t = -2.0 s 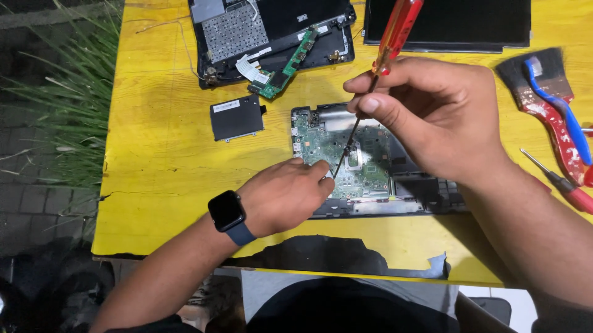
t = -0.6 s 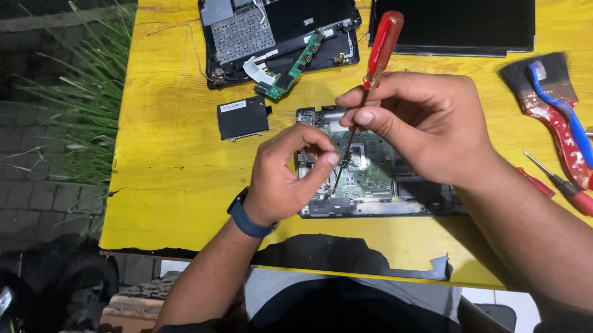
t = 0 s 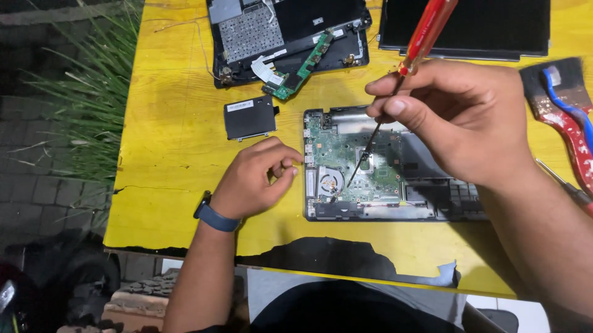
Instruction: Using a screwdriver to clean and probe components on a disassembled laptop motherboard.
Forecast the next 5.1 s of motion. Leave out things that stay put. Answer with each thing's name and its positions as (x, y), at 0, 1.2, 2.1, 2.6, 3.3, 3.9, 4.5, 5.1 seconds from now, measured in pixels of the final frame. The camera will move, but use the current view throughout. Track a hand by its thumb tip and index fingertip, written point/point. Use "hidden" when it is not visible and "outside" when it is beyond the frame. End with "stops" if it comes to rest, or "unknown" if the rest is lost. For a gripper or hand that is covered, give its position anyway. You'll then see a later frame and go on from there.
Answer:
long red-handled screwdriver: (396, 91) (398, 88) (404, 89) (408, 86) (461, 64) (480, 51) (502, 112) (509, 115)
small silver laptop cooling fan: (329, 181) (329, 181) hidden hidden (314, 160) (334, 160) (323, 138) (308, 121)
left hand: (294, 168)/(300, 163) (327, 186)/(336, 179) (337, 193)/(336, 188) (338, 189)/(339, 179) (306, 150)/(308, 153) (329, 154)/(336, 136) (318, 130)/(320, 115) (295, 111)/(301, 104)
right hand: (387, 109)/(389, 99) (388, 100)/(392, 93) (395, 98)/(398, 94) (398, 96)/(400, 86) (456, 64)/(451, 49) (479, 41)/(483, 38) (505, 102)/(502, 92) (512, 105)/(515, 103)

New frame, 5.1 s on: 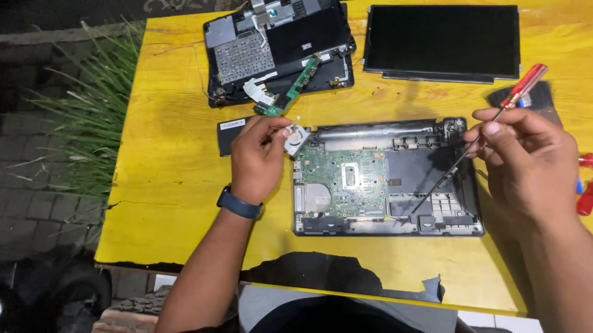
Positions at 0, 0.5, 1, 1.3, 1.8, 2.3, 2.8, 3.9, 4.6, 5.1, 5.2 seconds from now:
long red-handled screwdriver: (481, 136) (521, 129) (510, 134) (492, 136) (484, 137) (479, 137) (453, 174) (445, 191) (445, 224) (439, 235) (440, 235)
small silver laptop cooling fan: (296, 140) (395, 175) (416, 176) stops
left hand: (283, 130)/(289, 124) (389, 160)/(397, 162) (346, 176)/(354, 169) (323, 221)/(323, 207) (319, 217)/(311, 215) (324, 212)/(311, 215) (323, 212)/(312, 212) stops
right hand: (483, 127)/(485, 125) (527, 112)/(527, 101) (516, 115)/(513, 107) (500, 121)/(500, 114) (487, 124)/(489, 118) (488, 127)/(491, 129) (458, 181)/(457, 167) (443, 194)/(445, 188) (430, 223)/(437, 217) (429, 236)/(426, 233) (428, 237)/(425, 234)

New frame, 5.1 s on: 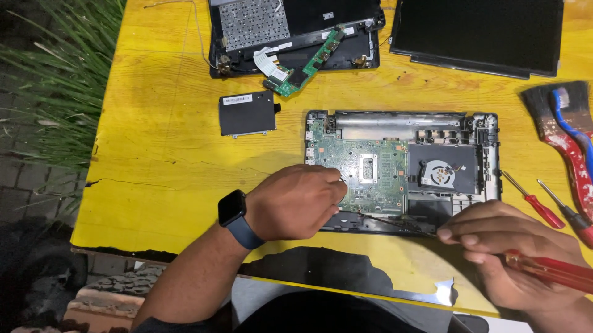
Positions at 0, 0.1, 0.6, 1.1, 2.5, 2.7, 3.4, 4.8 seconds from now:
long red-handled screwdriver: (480, 248) (480, 248) (481, 248) (481, 251) (478, 261) stops
right hand: (468, 248)/(463, 244) (466, 248)/(461, 245) (469, 249)/(462, 247) (470, 250)/(461, 247) (476, 270)/(459, 258) (476, 269)/(460, 258) (477, 268)/(459, 256) (427, 253)/(419, 241)

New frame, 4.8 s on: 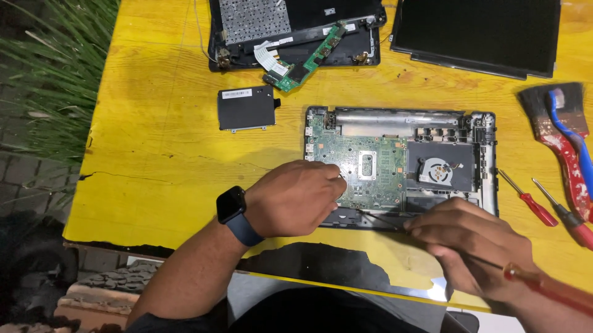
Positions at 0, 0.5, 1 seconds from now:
long red-handled screwdriver: (477, 259) (484, 208) (483, 179)
right hand: (427, 248)/(418, 237) (440, 211)/(436, 211) (450, 188)/(436, 189)

